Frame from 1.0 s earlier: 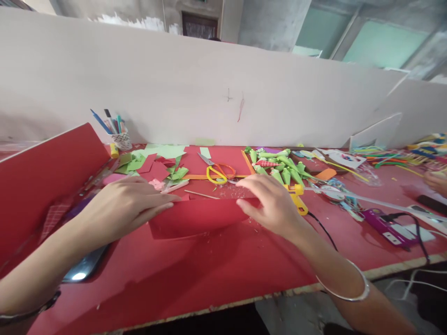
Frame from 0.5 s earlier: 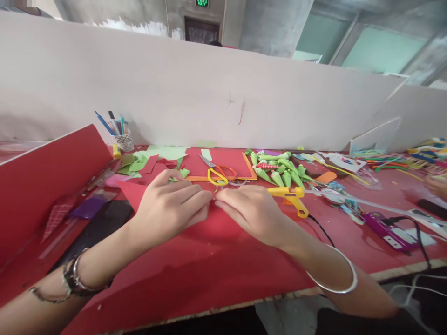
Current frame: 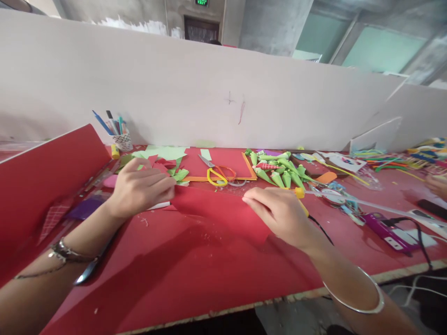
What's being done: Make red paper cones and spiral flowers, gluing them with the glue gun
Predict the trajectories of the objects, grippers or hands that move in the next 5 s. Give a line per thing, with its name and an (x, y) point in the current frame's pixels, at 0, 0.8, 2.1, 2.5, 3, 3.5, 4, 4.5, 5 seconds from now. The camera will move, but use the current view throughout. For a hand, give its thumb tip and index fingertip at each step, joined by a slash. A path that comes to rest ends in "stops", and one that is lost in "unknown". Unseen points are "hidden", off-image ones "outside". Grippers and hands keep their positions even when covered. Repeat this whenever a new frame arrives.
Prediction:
red paper sheet: (218, 214) (195, 196) (207, 206) (202, 187) (196, 196) (194, 197) (191, 204) (188, 202) (190, 210)
left hand: (169, 180)/(170, 187) (186, 195)/(178, 211) (204, 206)/(202, 214) (134, 173)/(143, 174) (169, 160)/(178, 147) (180, 151)/(173, 166) (183, 149)/(169, 167) (176, 147)/(167, 165) (176, 148)/(174, 162)
right hand: (247, 199)/(247, 207) (231, 206)/(246, 197) (210, 215)/(203, 208) (267, 164)/(276, 180) (246, 176)/(252, 188) (253, 171)/(251, 180) (251, 155)/(251, 173) (231, 150)/(240, 165) (225, 156)/(240, 169)

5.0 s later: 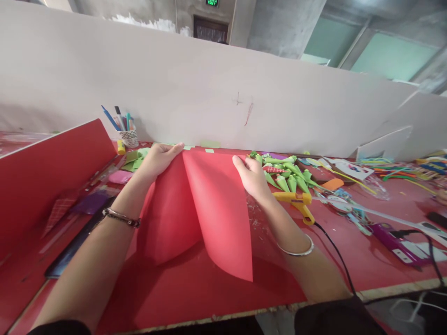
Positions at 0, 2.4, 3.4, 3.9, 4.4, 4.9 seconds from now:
red paper sheet: (196, 209) (190, 196) (190, 196) (183, 191) (199, 173) (205, 145)
right hand: (234, 157)/(249, 170) (237, 159)/(249, 169) (236, 160)/(246, 171) (232, 168)/(237, 174) (265, 145)/(257, 148) (281, 144)/(270, 147)

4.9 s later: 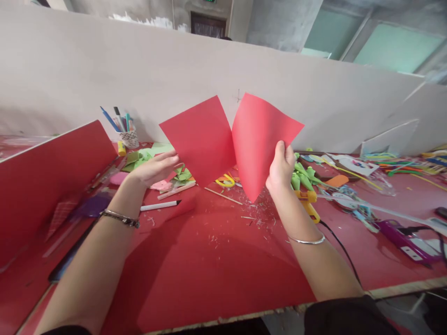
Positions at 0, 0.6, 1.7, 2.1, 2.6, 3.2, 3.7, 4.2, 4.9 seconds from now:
red paper sheet: (206, 144) (191, 149) (171, 145) (171, 152) (183, 149) (179, 149) (167, 151) (172, 161) (180, 178)
red paper half sheet: hidden hidden hidden hidden hidden hidden (246, 155) (254, 149) (224, 162)
left hand: (181, 157)/(189, 156) (156, 131)/(165, 136) unknown
right hand: (284, 141)/(273, 145) (278, 140)/(279, 156) (244, 159)/(240, 158) (234, 187)/(230, 179) (241, 163)/(239, 161) (259, 146)/(254, 153) (271, 142)/(263, 146) (269, 142)/(265, 149) (225, 174)/(218, 153)

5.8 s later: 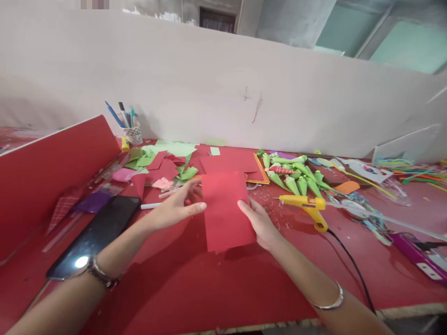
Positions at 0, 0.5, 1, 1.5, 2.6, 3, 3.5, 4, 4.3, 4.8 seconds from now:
red paper sheet: (227, 210) (216, 224) (211, 222) (215, 212) (215, 214) (216, 217) (218, 218) (217, 218) (214, 212) (214, 213)
left hand: (207, 203)/(209, 182) (214, 220)/(216, 213) (209, 219)/(215, 217) (216, 222)/(216, 243) (212, 228)/(212, 242) (213, 230)/(209, 251) (212, 233)/(210, 250) (212, 229)/(208, 249) (210, 221)/(203, 248) (213, 228)/(204, 246)
right hand: (238, 202)/(231, 196) (224, 217)/(221, 205) (223, 210)/(216, 206) (225, 209)/(221, 204) (219, 221)/(221, 215) (230, 206)/(224, 205) (229, 206)/(223, 207) (227, 207)/(223, 213) (224, 213)/(215, 218) (220, 219)/(214, 227)

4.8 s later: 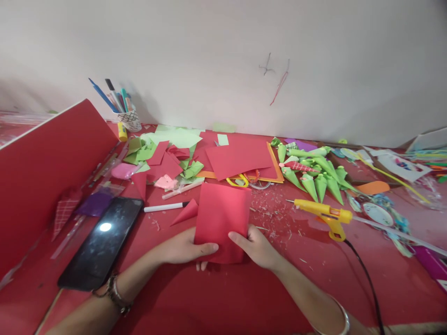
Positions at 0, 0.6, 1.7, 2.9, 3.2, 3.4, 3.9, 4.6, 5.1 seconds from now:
red paper sheet: (222, 223) (217, 216) (212, 227) (206, 259) (215, 258) (218, 252) (217, 253) (214, 249) (213, 254)
left hand: (221, 245)/(211, 261) (216, 233)/(207, 254) (208, 215)/(208, 215) (209, 227)/(201, 234) (186, 218)/(178, 226) (170, 203)/(164, 213) (202, 238)/(193, 250) (192, 238)/(180, 253) (192, 234)/(184, 246)
right hand: (228, 233)/(221, 237) (228, 237)/(234, 258) (230, 229)/(229, 242) (220, 237)/(239, 246) (231, 235)/(256, 238) (235, 234)/(258, 237) (234, 232)/(239, 238) (250, 223)/(251, 232) (224, 234)/(227, 239)

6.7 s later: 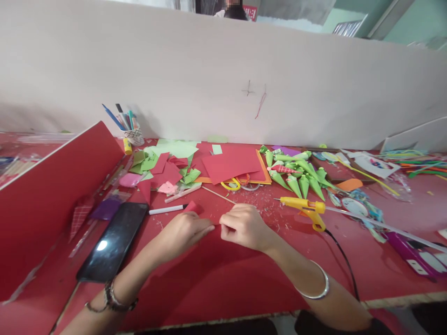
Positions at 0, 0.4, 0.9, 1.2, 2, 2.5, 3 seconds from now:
red paper sheet: (212, 244) (216, 232) (218, 231) (218, 219) (212, 223) (217, 236) (226, 240)
left hand: (212, 228)/(204, 239) (192, 220)/(184, 232) (198, 216)/(190, 227) (187, 222)/(196, 191) (219, 233)/(215, 203) (224, 237)/(216, 200) (201, 224)/(204, 203)
right hand: (227, 224)/(230, 232) (248, 213)/(250, 222) (230, 217)/(227, 220) (237, 201)/(236, 208) (201, 252)/(209, 227) (211, 253)/(215, 230) (237, 211)/(229, 210)

